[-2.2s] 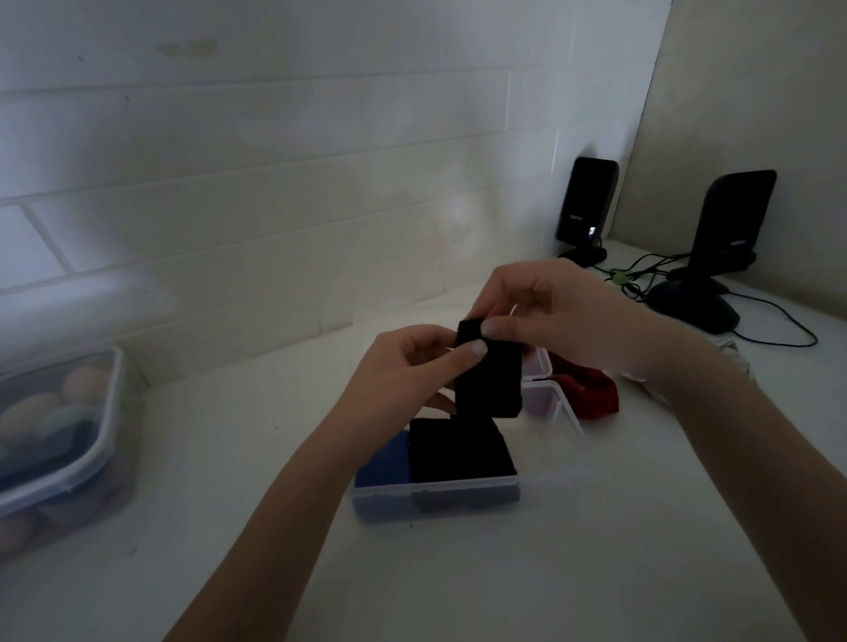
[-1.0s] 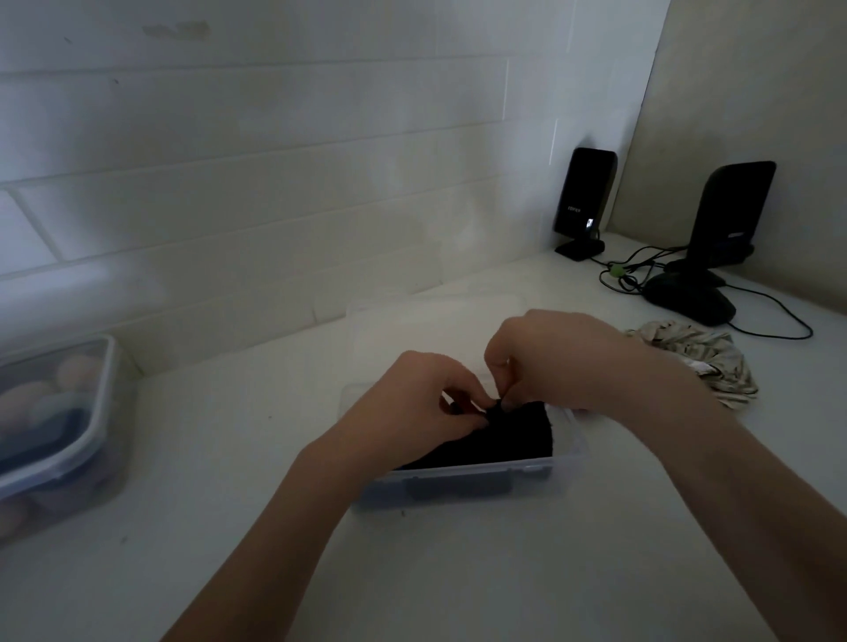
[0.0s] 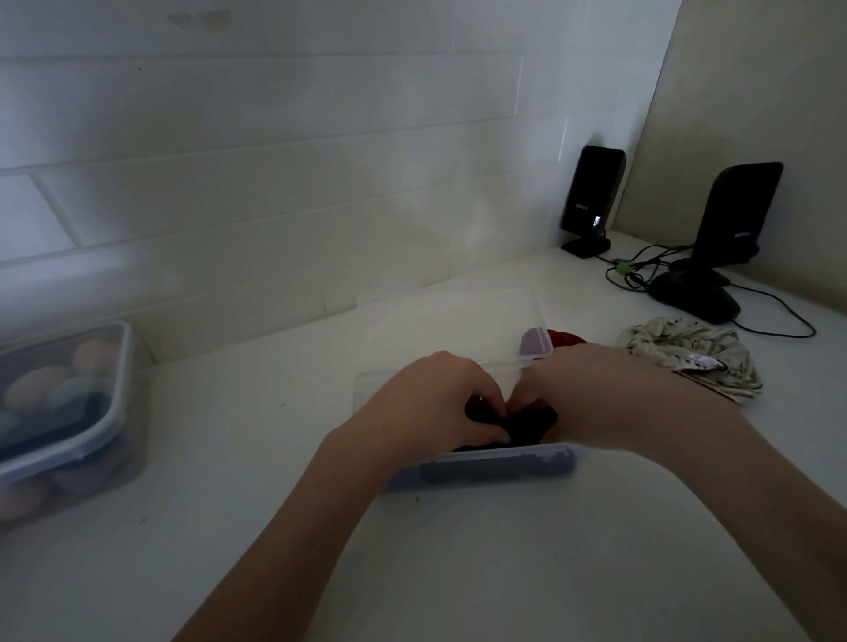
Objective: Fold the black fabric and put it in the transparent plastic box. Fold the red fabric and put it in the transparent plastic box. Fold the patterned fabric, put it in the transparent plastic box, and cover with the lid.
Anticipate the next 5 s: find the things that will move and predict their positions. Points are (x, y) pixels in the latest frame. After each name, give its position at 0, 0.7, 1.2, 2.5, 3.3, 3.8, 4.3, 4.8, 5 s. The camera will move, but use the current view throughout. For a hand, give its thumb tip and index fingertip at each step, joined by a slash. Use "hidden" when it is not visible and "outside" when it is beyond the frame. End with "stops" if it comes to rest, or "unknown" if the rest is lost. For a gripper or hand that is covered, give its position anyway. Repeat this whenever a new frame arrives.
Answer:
folded black fabric: (524, 424) (519, 424) (547, 413) stops
red fabric scrunchie: (566, 342) (566, 342) (577, 364) (528, 325) (442, 422) (428, 435) (428, 435) (435, 432) (435, 432)
left hand: (505, 432)/(511, 416) (507, 429)/(515, 423) (475, 346)/(466, 357) (514, 348)/(526, 289) (429, 418)/(449, 380) (430, 446)/(418, 409) (424, 443)/(414, 412) (405, 390)/(426, 360) (470, 375)/(497, 377)
right hand: (524, 422)/(501, 421) (522, 417)/(521, 402) (564, 383)/(566, 366) (515, 362)/(522, 346) (456, 383)/(453, 383) (438, 450)/(427, 421) (428, 440)/(422, 420) (626, 296)/(608, 286) (634, 370)/(644, 339)

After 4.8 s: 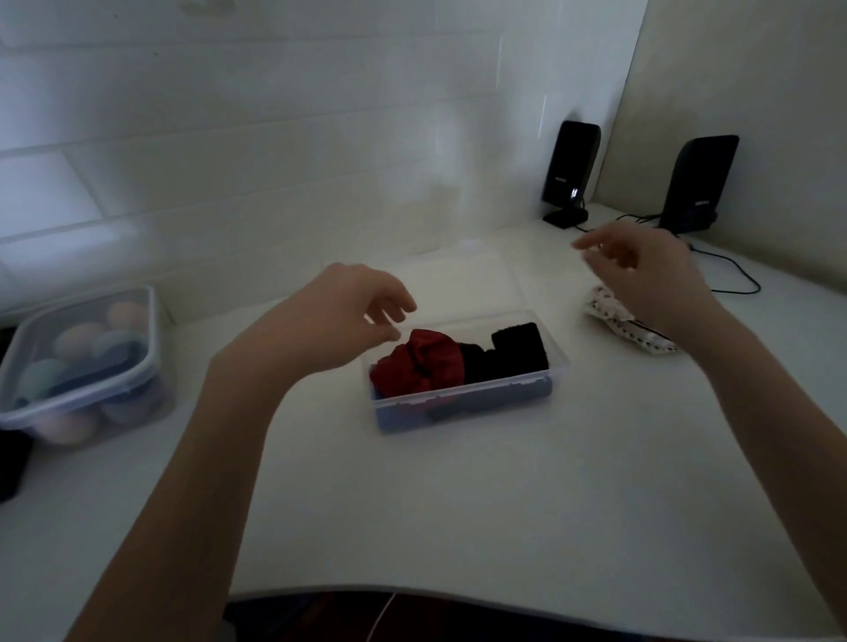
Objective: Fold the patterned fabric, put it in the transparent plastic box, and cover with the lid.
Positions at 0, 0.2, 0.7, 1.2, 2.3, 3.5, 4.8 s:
cream patterned fabric scrunchie: (630, 319) (639, 303) (620, 278) (507, 231) (482, 233) (507, 238) (501, 352)
left hand: (397, 332)/(414, 308) (450, 317)/(473, 319) (543, 297)/(547, 254) (474, 214)/(502, 211) (504, 253)/(504, 220) (470, 274)/(470, 212) (485, 373)/(485, 340)
right hand: (584, 253)/(571, 245) (596, 320)/(607, 295) (643, 249)/(635, 241) (555, 182)/(503, 202) (497, 215)/(492, 215) (522, 227)/(519, 205) (522, 357)/(499, 328)

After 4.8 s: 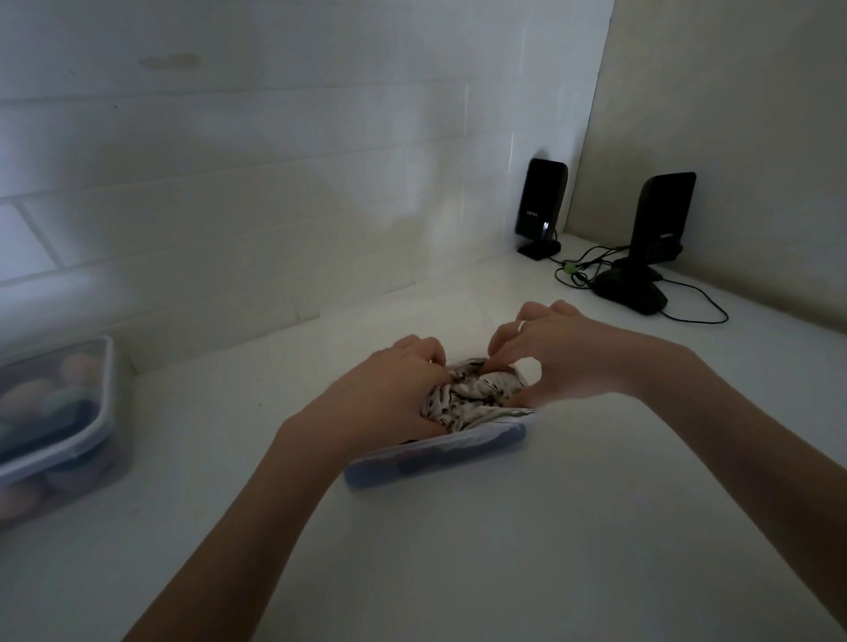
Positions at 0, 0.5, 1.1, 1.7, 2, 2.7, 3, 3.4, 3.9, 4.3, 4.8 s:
left hand: (459, 420)/(459, 383) (458, 424)/(448, 393) (462, 386)/(473, 360) (458, 412)/(452, 384) (457, 415)/(450, 391) (415, 386)/(424, 356) (355, 350)/(356, 359) (319, 340)/(355, 341) (340, 342)/(361, 372) (388, 409)/(386, 365) (401, 420)/(398, 373)
right hand: (496, 401)/(473, 370) (486, 404)/(487, 386) (488, 377)/(456, 346) (507, 397)/(473, 366) (509, 416)/(485, 387) (500, 369)/(488, 356) (511, 339)/(514, 332) (518, 332)/(493, 329) (496, 362)/(495, 351) (499, 364)/(487, 346) (482, 440)/(472, 358)

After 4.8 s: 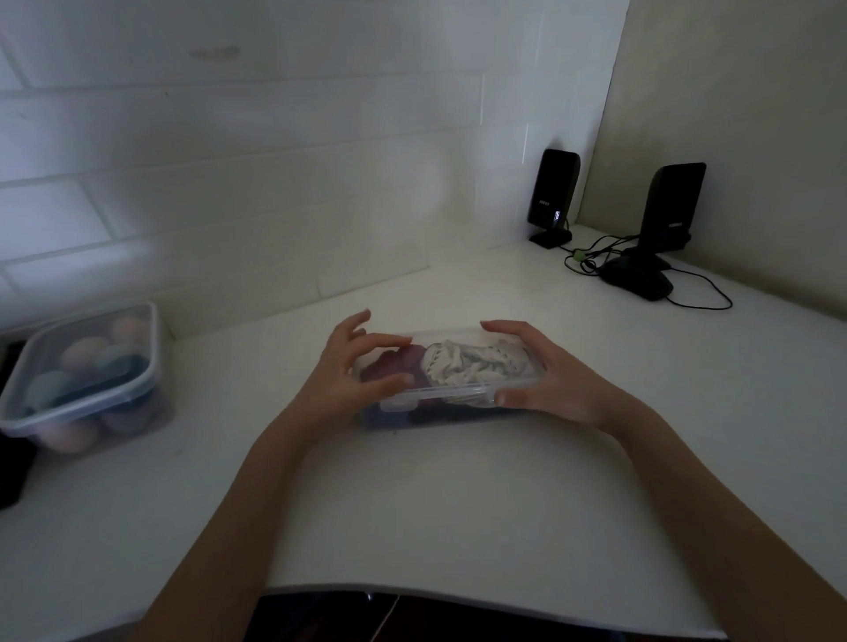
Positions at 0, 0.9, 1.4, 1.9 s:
red fabric scrunchie: (394, 367) (374, 344) hidden hidden
cream patterned fabric scrunchie: (476, 364) (441, 340) (296, 323) (263, 307)
transparent plastic box with hinged lid: (447, 379) (420, 352) (257, 329) (220, 307)
left hand: (415, 379)/(412, 339) (424, 409)/(419, 347) (312, 366)/(272, 331) (282, 346)/(239, 320)
right hand: (488, 400)/(481, 329) (459, 360)/(439, 328) (321, 335)/(293, 309) (287, 322)/(264, 299)

